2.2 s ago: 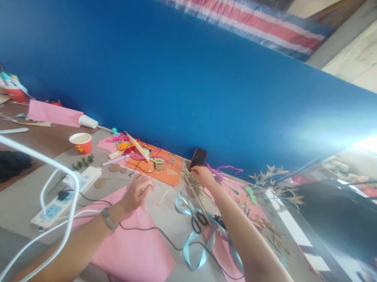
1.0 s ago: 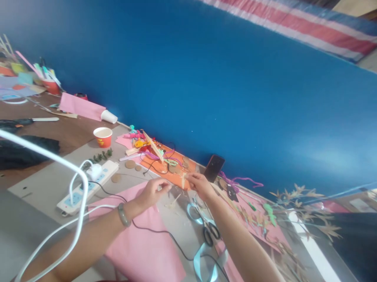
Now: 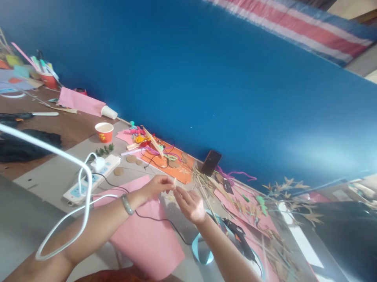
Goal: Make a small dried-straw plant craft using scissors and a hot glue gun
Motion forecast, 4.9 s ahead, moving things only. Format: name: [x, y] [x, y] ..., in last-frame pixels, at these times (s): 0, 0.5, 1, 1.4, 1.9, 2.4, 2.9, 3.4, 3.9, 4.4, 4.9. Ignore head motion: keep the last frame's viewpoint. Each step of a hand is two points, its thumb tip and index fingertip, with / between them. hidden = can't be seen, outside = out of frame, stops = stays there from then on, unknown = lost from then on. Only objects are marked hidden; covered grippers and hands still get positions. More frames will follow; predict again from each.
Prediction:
small flat straw piece: [175, 183] [175, 189] [172, 183] [170, 180] [175, 190] [170, 180] [170, 180] [169, 179] [170, 184] [169, 181] [173, 186]
long thin straw stick: hidden hidden hidden hidden hidden [206, 197] [206, 197] [206, 197] [206, 197] [208, 199] [203, 177]
left hand: [176, 186]/[173, 189] [176, 187]/[173, 191] [177, 188]/[171, 189] [173, 179]/[170, 184] [175, 194]/[173, 194] [171, 181]/[167, 181] [171, 185]/[168, 180] [171, 179]/[168, 183] [172, 181]/[167, 182] [172, 183]/[169, 185] [174, 188]/[172, 182]
right hand: [180, 197]/[174, 192] [175, 191]/[174, 197] [173, 190]/[173, 194] [177, 186]/[179, 190] [176, 190]/[176, 193] [178, 213]/[174, 214] [214, 212]/[212, 209] [214, 225]/[214, 227] [215, 228]/[212, 225] [211, 209]/[213, 209] [205, 196]/[202, 193]

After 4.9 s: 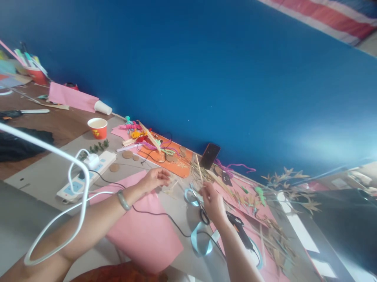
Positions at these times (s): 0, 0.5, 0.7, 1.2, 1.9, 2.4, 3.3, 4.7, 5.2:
small flat straw piece: [170, 180] [168, 178] [167, 176] [165, 173] [171, 183] [176, 181] [170, 181] [177, 183] [178, 182]
long thin straw stick: [200, 170] [163, 171] [164, 170] [168, 170] [195, 163] [166, 171] [174, 171] [169, 171] [168, 173]
left hand: [171, 183]/[169, 176] [172, 181]/[163, 172] [172, 182]/[164, 173] [174, 184]/[168, 177] [173, 184]/[167, 176] [172, 184]/[165, 176] [171, 177]/[168, 174] [174, 187]/[172, 188] [174, 187]/[171, 188]
right hand: [203, 190]/[201, 186] [170, 180]/[169, 187] [170, 178]/[167, 187] [173, 179]/[180, 193] [192, 177]/[195, 190] [171, 180]/[176, 196] [173, 189]/[177, 193] [176, 181]/[185, 195] [175, 183]/[181, 200]

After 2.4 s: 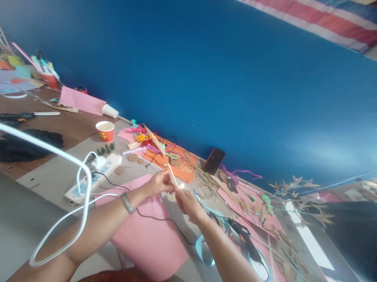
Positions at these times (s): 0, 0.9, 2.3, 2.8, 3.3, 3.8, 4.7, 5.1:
long thin straw stick: [173, 176] [183, 176] [177, 176] [176, 178] [177, 178] hidden hidden [172, 177]
left hand: [178, 189]/[170, 181] [176, 182]/[173, 179] [179, 192]/[177, 193] [179, 192]/[176, 193] [179, 194]/[177, 195] [178, 192]/[176, 193] [179, 190]/[174, 185] [179, 186]/[168, 180]
right hand: [176, 184]/[181, 202] [178, 194]/[182, 199] [181, 185]/[190, 200] [180, 188]/[186, 206] [181, 187]/[190, 203] unknown

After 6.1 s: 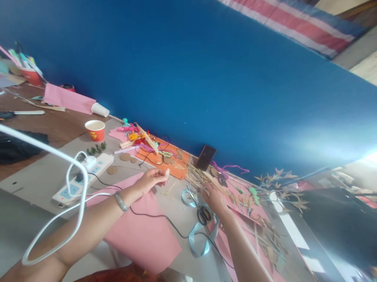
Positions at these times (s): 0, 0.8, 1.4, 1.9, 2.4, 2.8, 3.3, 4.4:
black-handled scissors: [200, 209] [208, 210] [211, 199] [211, 206] [206, 200] [180, 198] [177, 197] [175, 195]
right hand: [204, 189]/[202, 188] [214, 217]/[216, 219] [216, 205]/[210, 208] [208, 209]/[218, 209] [202, 208]/[212, 210] [181, 209]/[188, 208] [175, 204]/[184, 206] [173, 200]/[182, 205]

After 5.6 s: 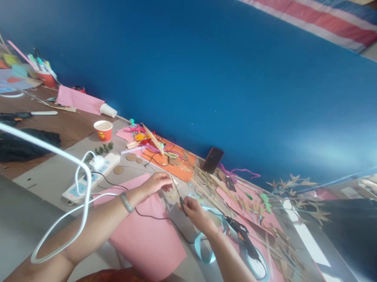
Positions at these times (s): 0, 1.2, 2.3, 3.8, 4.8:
small flat straw piece: [171, 178] [173, 179] [171, 174] [173, 177] [176, 185]
black-handled scissors: [180, 198] [181, 198] [182, 200] [185, 183] [185, 183]
right hand: [178, 202]/[188, 208] [179, 202]/[185, 210] [180, 208]/[186, 217] [182, 188]/[179, 192] [180, 189]/[184, 198]

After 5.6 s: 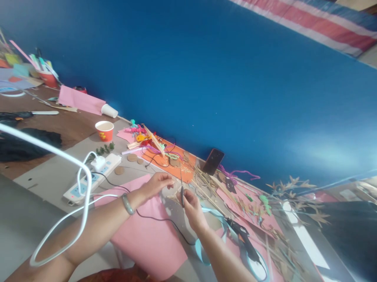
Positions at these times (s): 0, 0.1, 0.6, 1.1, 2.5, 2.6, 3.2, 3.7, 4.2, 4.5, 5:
black-handled scissors: [182, 189] [183, 195] [183, 200] [182, 200] [186, 203] [185, 204] [180, 201] [180, 199] [181, 197] [182, 198] [196, 193]
left hand: [175, 181]/[172, 186] [174, 182]/[172, 186] [171, 184]/[174, 187] [173, 184]/[173, 188] [174, 179]/[172, 181] [174, 178]/[172, 180] [172, 176]/[168, 175] stops
right hand: [178, 192]/[182, 201] [177, 197]/[184, 204] [183, 207]/[190, 211] [183, 206]/[191, 210] [182, 207]/[191, 214] [182, 208]/[191, 214] [179, 207]/[186, 213] [179, 205]/[186, 211] [181, 203]/[187, 210] [181, 203]/[187, 210] [190, 196]/[197, 205]

